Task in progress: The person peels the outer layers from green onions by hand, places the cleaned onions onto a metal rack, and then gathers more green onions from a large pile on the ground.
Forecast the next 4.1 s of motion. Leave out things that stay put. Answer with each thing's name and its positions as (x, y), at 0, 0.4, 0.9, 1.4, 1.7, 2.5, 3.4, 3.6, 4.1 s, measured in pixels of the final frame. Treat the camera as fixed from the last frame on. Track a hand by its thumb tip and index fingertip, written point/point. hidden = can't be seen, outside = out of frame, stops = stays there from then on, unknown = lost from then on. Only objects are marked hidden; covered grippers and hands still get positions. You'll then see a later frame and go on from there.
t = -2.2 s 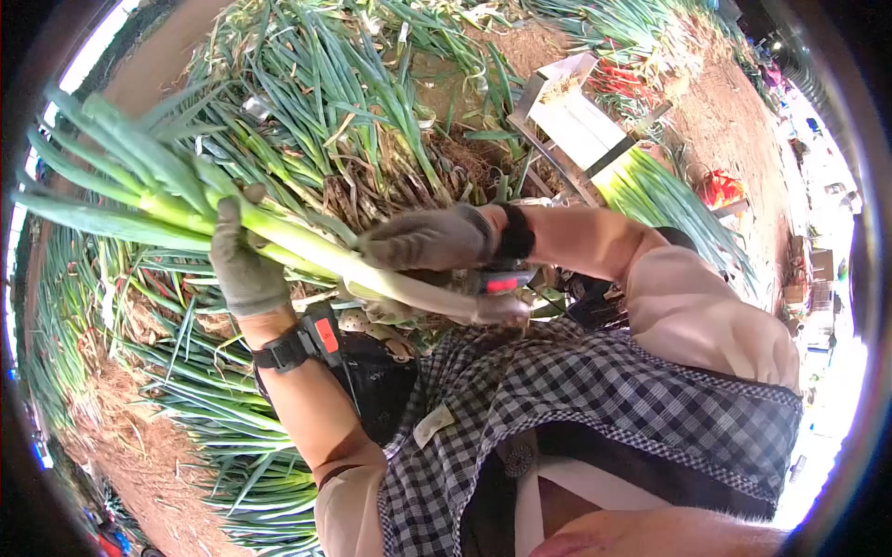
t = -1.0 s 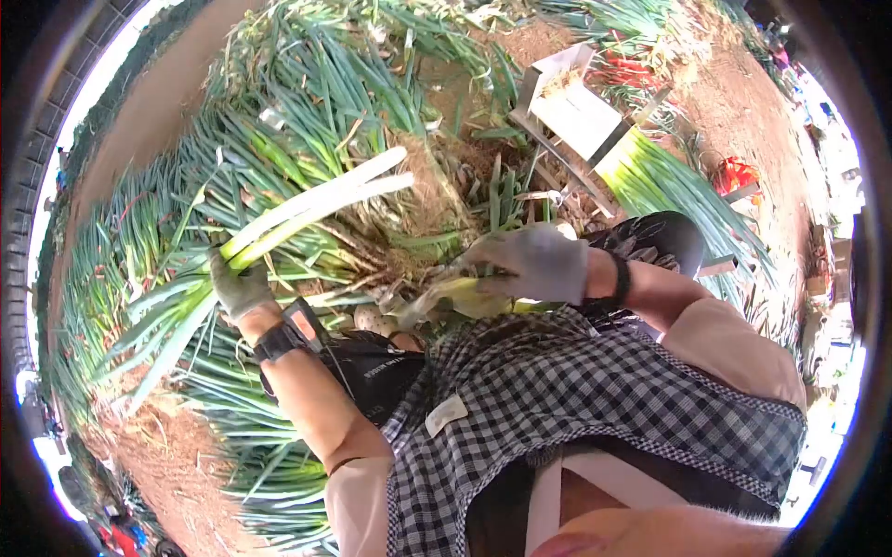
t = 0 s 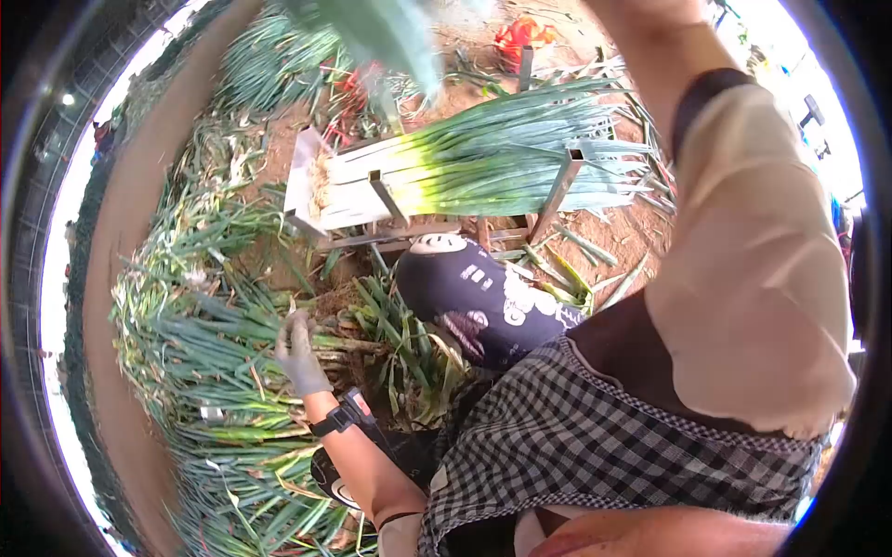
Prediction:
thick straight green onion: (383, 35) (417, 103) (421, 193) (431, 181) (431, 181) (431, 181) (442, 188) (441, 158) (422, 114)
slim curved green onion: (348, 21) (409, 105) (405, 174) (415, 161) stops
left hand: (296, 319)/(297, 313) (360, 215)/(352, 199) (389, 177)/(374, 163) (377, 163)/(371, 168) (374, 162)/(366, 162) (377, 166)/(375, 149) (390, 164)/(380, 157) stops
right hand: outside (440, 121)/(445, 109) (427, 197)/(434, 185) (424, 141)/(431, 135) (427, 141)/(435, 134) (429, 146)/(438, 145) (461, 194)/(458, 183) (467, 162)/(463, 158) (428, 112)/(420, 112)

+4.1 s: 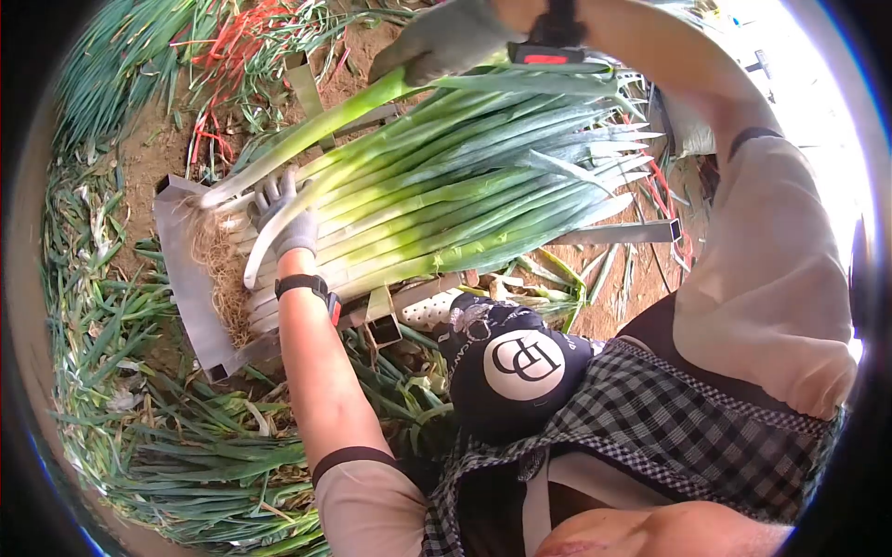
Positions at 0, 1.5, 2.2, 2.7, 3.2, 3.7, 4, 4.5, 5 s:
thick straight green onion: (386, 91) (680, 96) (349, 143) (350, 136) (350, 140) (342, 145) stops
slim curved green onion: (360, 159) (360, 159) (360, 159) (360, 159) (360, 159) (360, 159) (360, 159) (371, 192) (355, 188)
left hand: (310, 183)/(290, 168) (301, 186)/(283, 172) (303, 189)/(282, 175) (304, 189)/(282, 176) (301, 187)/(267, 174) (304, 188)/(272, 173) (301, 188)/(270, 173) (306, 191)/(271, 172) (334, 307)/(319, 290)
right hand: (405, 88)/(377, 85) (703, 136)/(692, 88) (372, 137)/(358, 124) (382, 138)/(378, 135) (362, 144)/(372, 134) (339, 152)/(362, 131) (348, 153)/(359, 128) (387, 197)/(377, 151) (419, 159)/(389, 155)

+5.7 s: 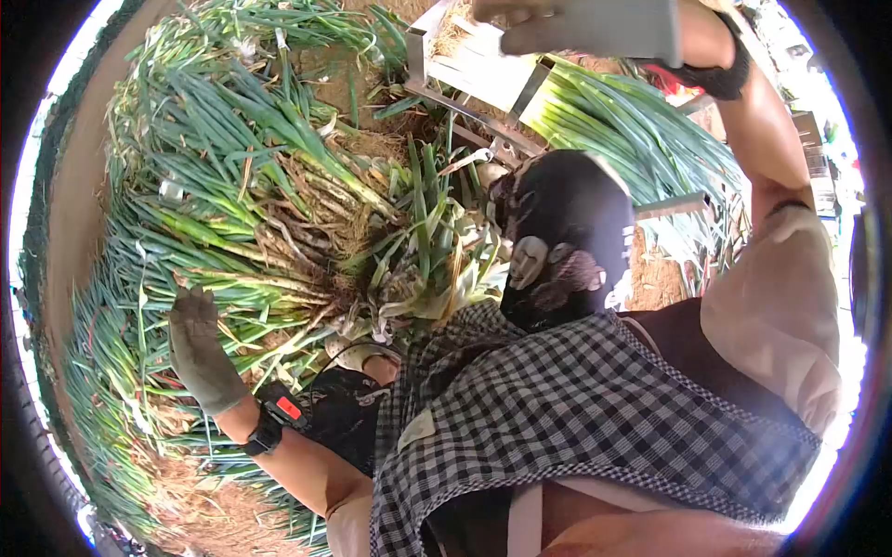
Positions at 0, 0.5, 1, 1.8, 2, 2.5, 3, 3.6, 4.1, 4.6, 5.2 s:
thick leafy green onion: (328, 163) (298, 130) (270, 125) (213, 306) (218, 303) (219, 337) (211, 363) (242, 338) (220, 344) (216, 352) (206, 377)
left hand: (173, 318)/(185, 293) (181, 343)/(192, 328) (190, 315)/(205, 303) (230, 327)/(229, 321) (259, 332)/(262, 318) (208, 368)/(212, 343) (235, 338)/(228, 321) (262, 322)/(261, 313) (244, 327)/(245, 318) (241, 340)/(234, 320) (230, 368)/(227, 337)
right hand: (514, 41)/(496, 14) (342, 157)/(349, 152) (299, 185)/(314, 173) (328, 328)/(334, 315) (320, 342)/(322, 344) (356, 342)/(353, 339) (260, 362)/(253, 346) (429, 257)/(433, 237) (289, 331)/(293, 328) (300, 340)/(306, 333) (313, 320)/(318, 314)

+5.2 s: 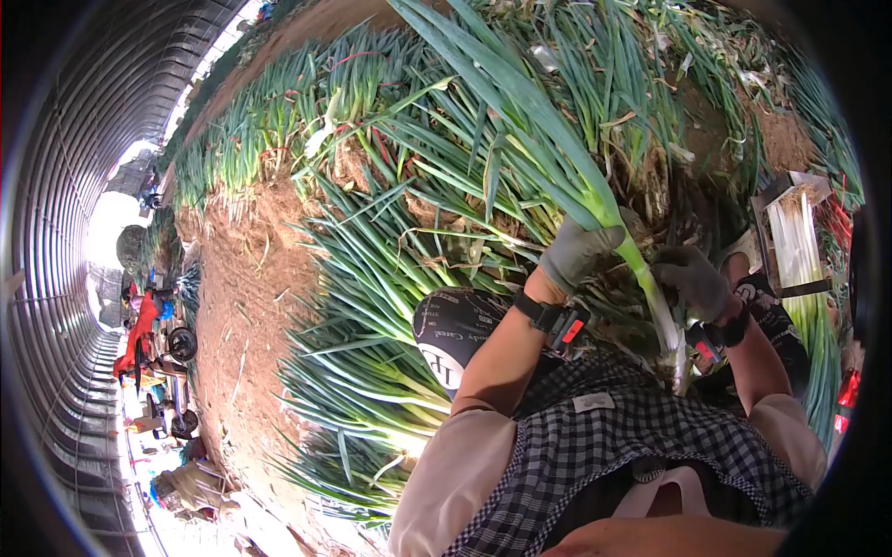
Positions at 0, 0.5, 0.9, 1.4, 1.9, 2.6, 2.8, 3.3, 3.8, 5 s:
thick leafy green onion: (604, 212) (616, 225) (617, 215) (613, 228) (541, 194) (586, 225) (600, 238) (618, 253) (536, 177) (463, 152)
left hand: (622, 230)/(623, 210) (632, 246)/(632, 217) (633, 230)/(629, 214) (644, 243)/(655, 240) (566, 193)/(590, 209) (605, 234)/(641, 264) (626, 258)/(655, 289) (669, 295)/(690, 292) (546, 161)/(589, 165) (429, 119)/(454, 106)
right hand: (659, 268)/(655, 267) (653, 297)/(647, 291) (694, 281)/(697, 276) (669, 321)/(664, 307) (646, 301)/(637, 291) (649, 345)/(635, 344) (649, 357)/(638, 356) (638, 328)/(622, 316) (639, 303)/(622, 292) (597, 225)/(606, 178)

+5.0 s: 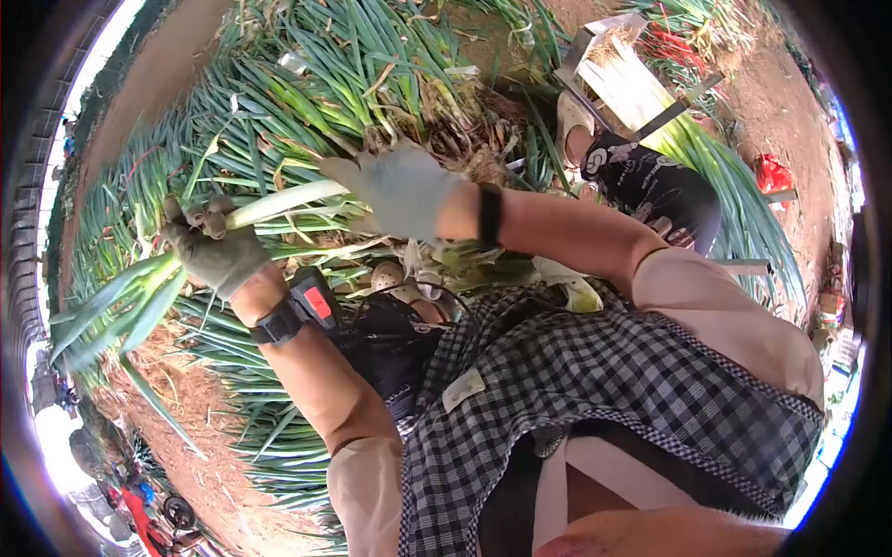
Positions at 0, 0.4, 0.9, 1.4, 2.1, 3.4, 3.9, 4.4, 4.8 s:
thick leafy green onion: (202, 234) (177, 305) (194, 261) (227, 192) (282, 220) (212, 296) (279, 226) (276, 224) (239, 257)
long slender green onion: hidden (310, 154) (302, 140) (274, 91) (201, 75) (195, 295) (211, 260) (239, 244) (274, 222)
left hand: (161, 228)/(172, 200) (149, 286)/(151, 254) (196, 232)/(197, 213) (278, 163)/(284, 154) (322, 193)/(313, 178) (232, 254)/(229, 250) (317, 203)/(298, 183) (306, 198)/(296, 189) (252, 221)/(252, 214)
right hand: (357, 212)/(338, 163) (503, 197)/(511, 191) (360, 207)/(369, 194) (376, 197)/(382, 168) (415, 111)/(409, 114) (497, 144)/(484, 144) (338, 218)/(322, 195) (377, 215)/(378, 202) (534, 180)/(540, 150)

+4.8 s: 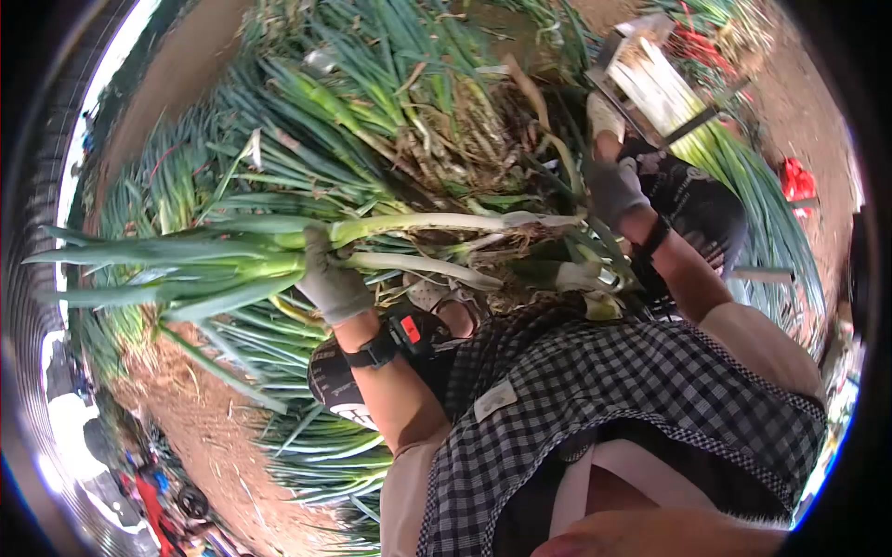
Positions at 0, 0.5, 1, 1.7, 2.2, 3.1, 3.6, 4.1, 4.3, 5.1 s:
thick leafy green onion: (290, 265) (326, 244) (391, 225) (235, 213) (238, 192) (222, 275) (224, 341) (222, 294) (227, 260) (401, 125)
long slender green onion: (332, 234) (378, 203) (407, 162) (334, 154) (293, 178) (230, 254) (225, 320) (212, 288) (214, 250) (395, 101)
left hand: (304, 230)/(302, 222) (358, 212)/(366, 209) (441, 214)/(453, 231) (284, 163)/(287, 137) (260, 155)/(274, 157) (227, 240)/(229, 236) (215, 310)/(220, 303) (188, 298)/(198, 276) (188, 271)/(197, 243) (351, 108)/(398, 106)
right hand: (575, 192)/(580, 163) (463, 252)/(467, 244) (479, 224)/(471, 195) (467, 210)/(455, 226) (427, 199)/(406, 265) (438, 306)/(444, 288) (572, 309)/(566, 291) (536, 158)/(529, 128) (501, 194)/(498, 168) (418, 78)/(405, 78)

